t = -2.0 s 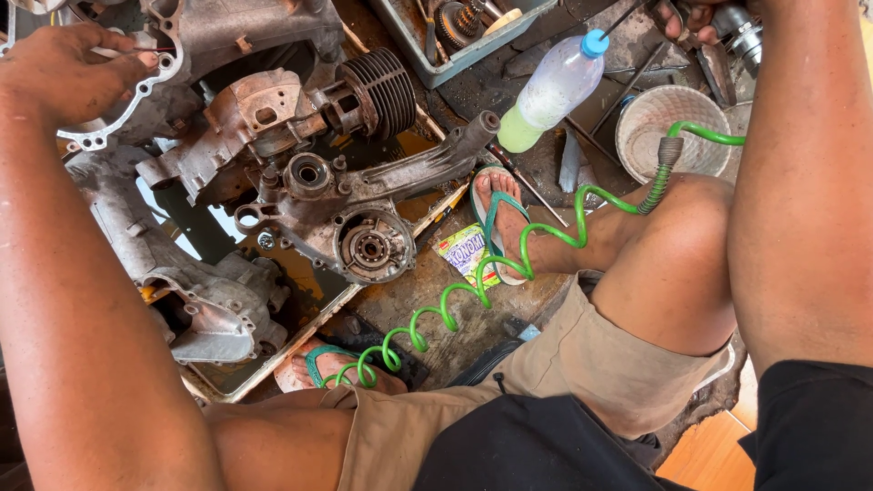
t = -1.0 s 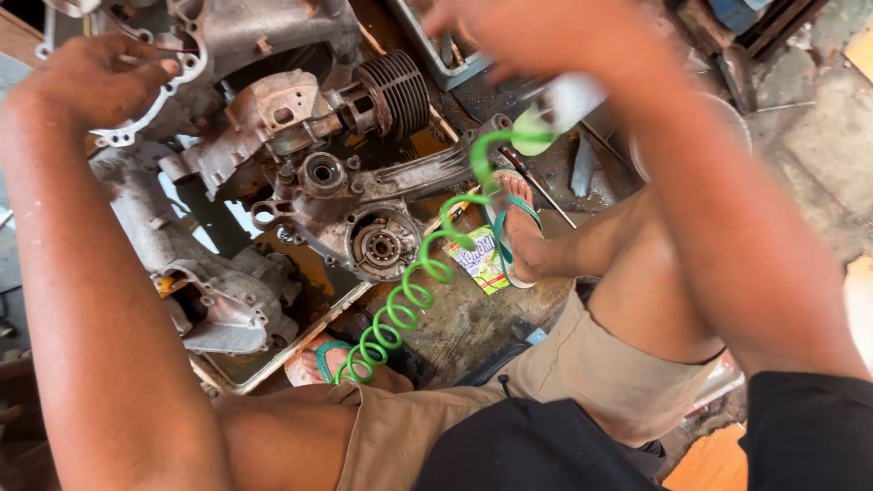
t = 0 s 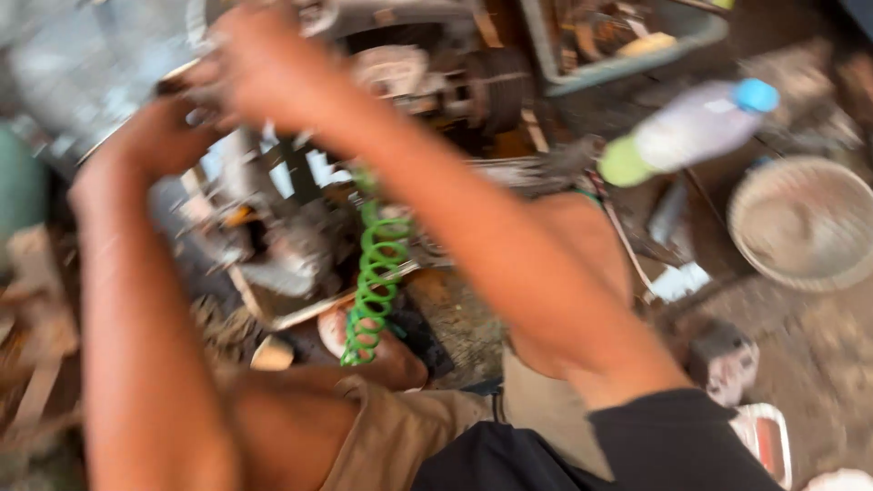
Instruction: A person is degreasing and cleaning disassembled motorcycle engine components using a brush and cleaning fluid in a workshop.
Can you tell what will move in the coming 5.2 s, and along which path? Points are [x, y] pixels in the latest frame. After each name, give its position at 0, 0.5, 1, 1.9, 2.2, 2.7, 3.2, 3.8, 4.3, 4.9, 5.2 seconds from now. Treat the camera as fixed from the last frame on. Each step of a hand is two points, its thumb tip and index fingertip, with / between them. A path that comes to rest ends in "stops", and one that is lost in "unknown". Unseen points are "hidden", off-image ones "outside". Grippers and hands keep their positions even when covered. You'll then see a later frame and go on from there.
metal air blow gun: [205, 93] [344, 5] [369, 30] [436, 41] [420, 46] [431, 32] [426, 35] [461, 41] [464, 37] outside outside
green coiled air hose: [378, 273] [400, 253] [415, 268] [448, 259] [445, 255] [444, 255] [442, 257] [461, 260] [459, 255] [438, 233] [437, 232]
left hand: [233, 124]/[222, 124] [271, 61]/[254, 41] [284, 86]/[264, 72] [311, 111]/[296, 103] [325, 102]/[308, 100] [313, 108]/[303, 105] [315, 105]/[303, 103] [322, 100]/[307, 96] [327, 96]/[314, 98] [325, 102]/[314, 104] [315, 102]/[300, 103]
right hand: [203, 100]/[218, 87] [305, 19]/[346, 33] [333, 52]/[362, 32] [409, 62]/[450, 55] [397, 64]/[436, 67] [407, 51]/[442, 53] [397, 58]/[422, 65] [439, 65]/[476, 83] [438, 61]/[475, 71] outside outside

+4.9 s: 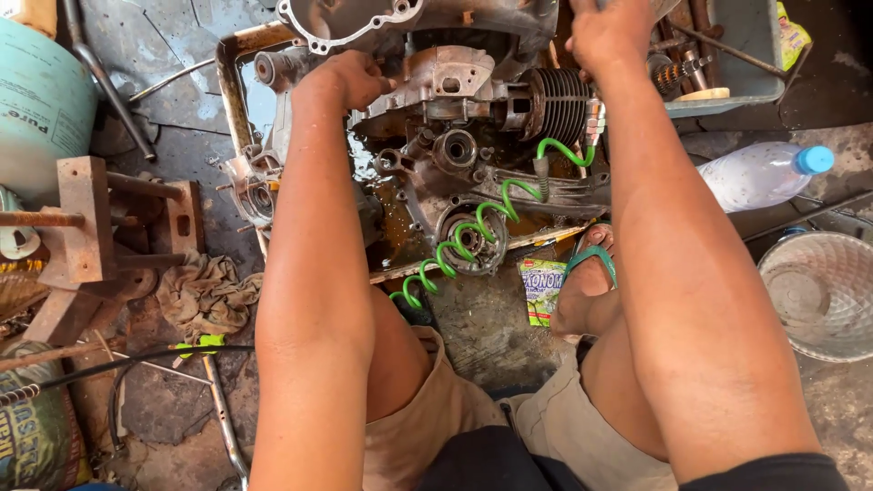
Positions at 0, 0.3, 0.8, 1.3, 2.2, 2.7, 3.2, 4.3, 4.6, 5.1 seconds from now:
metal air blow gun: [595, 14] [600, 6] outside [479, 4] [465, 11] [464, 9] [464, 12] [472, 13] [468, 10] [451, 16]
green coiled air hose: [471, 235] [471, 233] [446, 237] [430, 234] [433, 242] [427, 234] [430, 236] [436, 238] stops
left hand: [391, 86]/[378, 86] [381, 84]/[364, 83] [363, 88]/[349, 91] [337, 100]/[321, 96] [332, 103]/[319, 104] [332, 103]/[319, 104] [330, 103]/[317, 102] [332, 110]/[323, 108] stops
right hand: outside outside outside/[467, 0] outside [434, 10]/outside [434, 2]/outside [433, 4]/outside [437, 12]/[466, 43] [433, 5]/[465, 40] [414, 17]/[446, 44]

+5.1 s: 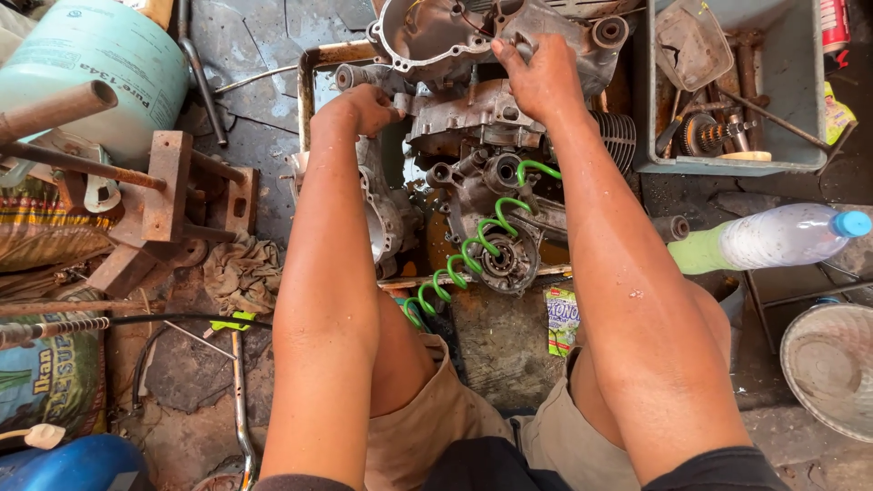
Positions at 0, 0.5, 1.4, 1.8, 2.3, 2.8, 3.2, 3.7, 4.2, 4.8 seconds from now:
metal air blow gun: [525, 48] [511, 41] [532, 27] [545, 25] [562, 23] [569, 32] [561, 31] [423, 69] [211, 205] hidden
green coiled air hose: [475, 248] [462, 242] [448, 231] [449, 227] [454, 226] [449, 225] [461, 236] [442, 252] [276, 334] [304, 433]
left hand: [397, 116]/[389, 113] [393, 119]/[383, 113] [373, 123]/[359, 116] [378, 121]/[362, 115] [380, 126]/[363, 116] [383, 119]/[366, 113] [400, 115]/[386, 115] [407, 108]/[405, 101] [224, 205]/[197, 169] [192, 417]/[199, 404]
right hand: [492, 45]/[516, 72] [485, 37]/[495, 61] [506, 16]/[509, 36] [524, 5]/[529, 12] [539, 13]/[540, 18] [559, 4]/[551, 26] [542, 5]/[538, 30] [395, 80]/[410, 93] [187, 248]/[168, 232] outside

